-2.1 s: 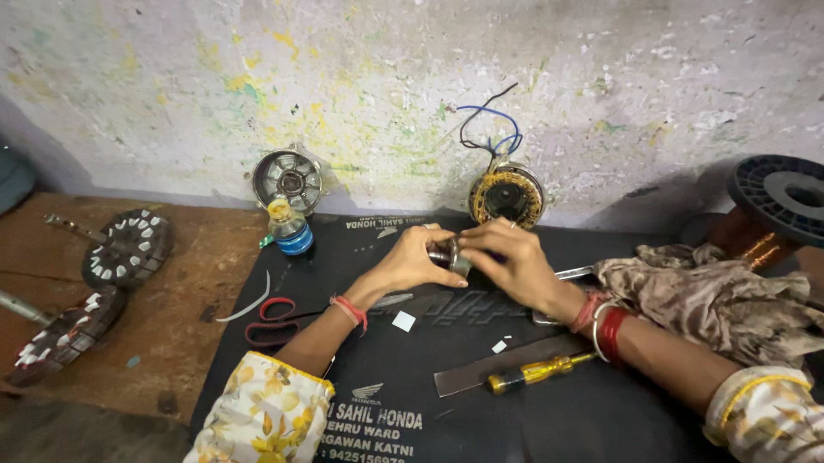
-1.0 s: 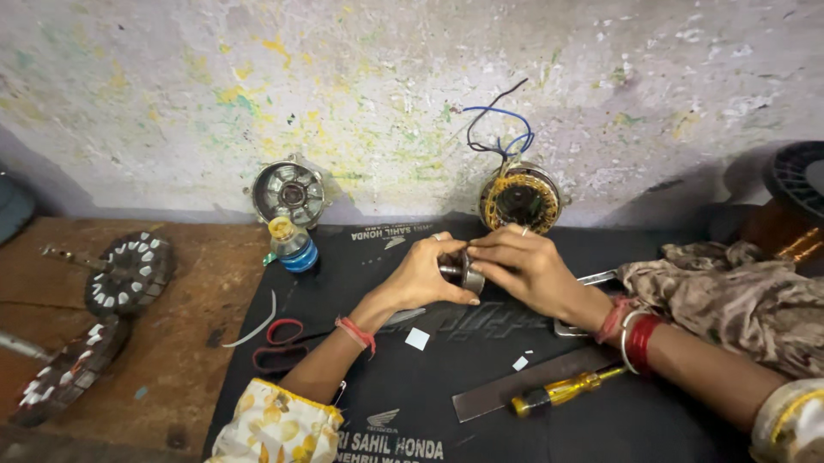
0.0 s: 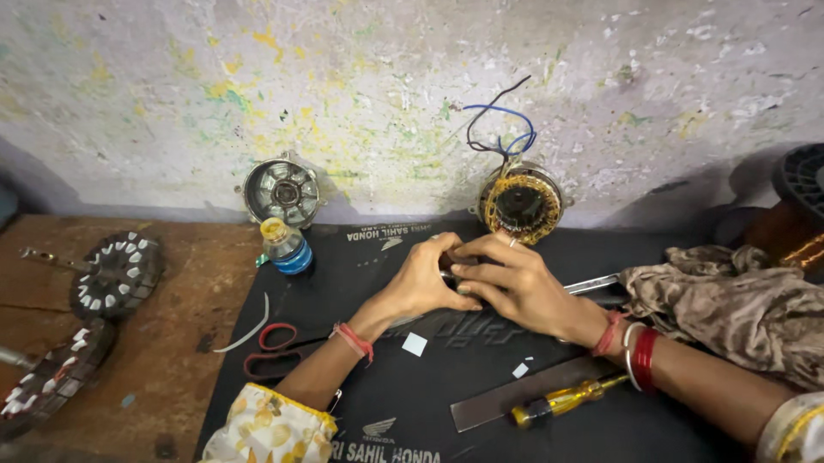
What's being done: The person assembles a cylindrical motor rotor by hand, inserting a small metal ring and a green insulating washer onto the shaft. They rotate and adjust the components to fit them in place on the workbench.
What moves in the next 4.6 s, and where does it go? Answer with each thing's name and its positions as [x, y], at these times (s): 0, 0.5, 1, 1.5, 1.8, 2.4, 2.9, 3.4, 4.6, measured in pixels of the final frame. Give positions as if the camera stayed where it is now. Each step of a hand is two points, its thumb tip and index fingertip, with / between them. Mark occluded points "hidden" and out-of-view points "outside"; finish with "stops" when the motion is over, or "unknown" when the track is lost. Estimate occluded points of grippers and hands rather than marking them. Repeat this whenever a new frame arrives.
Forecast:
small green sandpaper piece: hidden hidden hidden [497, 270] [483, 286] [485, 284] [501, 296] [496, 297] hidden
left hand: [476, 305]/[461, 263] [478, 306]/[468, 259] [478, 308]/[466, 258] [456, 304]/[456, 255] [452, 305]/[452, 254] [458, 304]/[453, 257] [458, 304]/[453, 258] [460, 304]/[456, 257] [455, 293]/[455, 236]
right hand: [467, 292]/[460, 273] [476, 287]/[469, 267] [482, 290]/[475, 265] [507, 253]/[501, 238] [488, 288]/[485, 263] [488, 289]/[492, 277] [499, 292]/[499, 278] [499, 293]/[499, 278] [492, 288]/[495, 266]

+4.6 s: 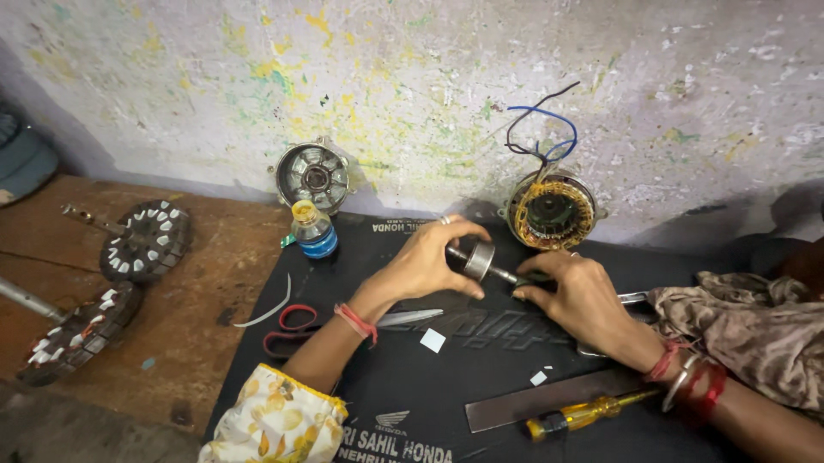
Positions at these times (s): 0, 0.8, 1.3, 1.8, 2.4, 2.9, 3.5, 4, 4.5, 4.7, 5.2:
metal motor rotor with shaft: [479, 261] [480, 264] [483, 263] [482, 284] [479, 272] [481, 278] [483, 282] [484, 284] [479, 279] [468, 279] [475, 278]
small green sandpaper piece: hidden hidden hidden [548, 310] [520, 303] [512, 302] [552, 315] [555, 319] [547, 315] [548, 314] [549, 305]
left hand: [481, 297]/[485, 239] [479, 295]/[490, 245] [481, 293]/[492, 246] [481, 317]/[494, 276] [488, 304]/[480, 262] [489, 314]/[483, 261] [488, 322]/[486, 263] [488, 324]/[487, 265] [485, 314]/[493, 272] [468, 318]/[483, 265] [489, 312]/[482, 263]
right hand: [518, 295]/[523, 273] [505, 289]/[511, 277] [546, 308]/[545, 293] [544, 308]/[539, 297] [525, 302]/[526, 288] [515, 301]/[514, 288] [549, 312]/[541, 303] [554, 318]/[541, 305] [552, 316]/[537, 299] [551, 314]/[541, 302] [545, 326]/[538, 296]

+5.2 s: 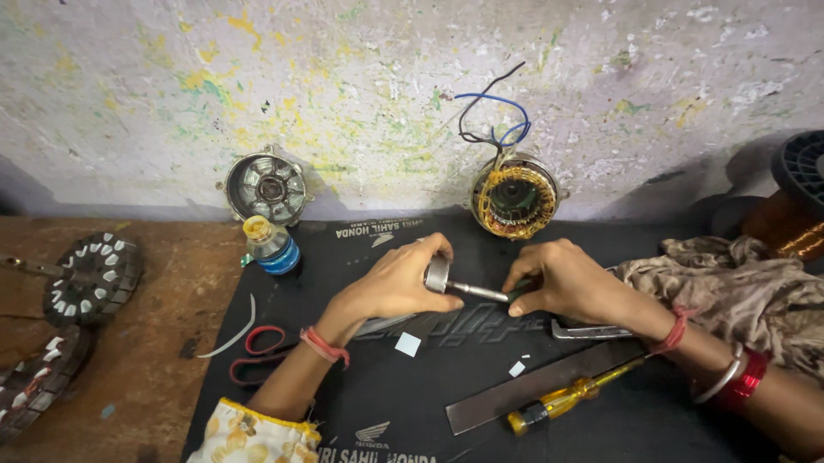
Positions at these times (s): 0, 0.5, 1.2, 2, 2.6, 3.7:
right hand: [513, 316]/[503, 286] [513, 312]/[506, 288] [511, 296]/[513, 295] [514, 274]/[506, 283] [506, 290]/[499, 286] [507, 307]/[503, 297]

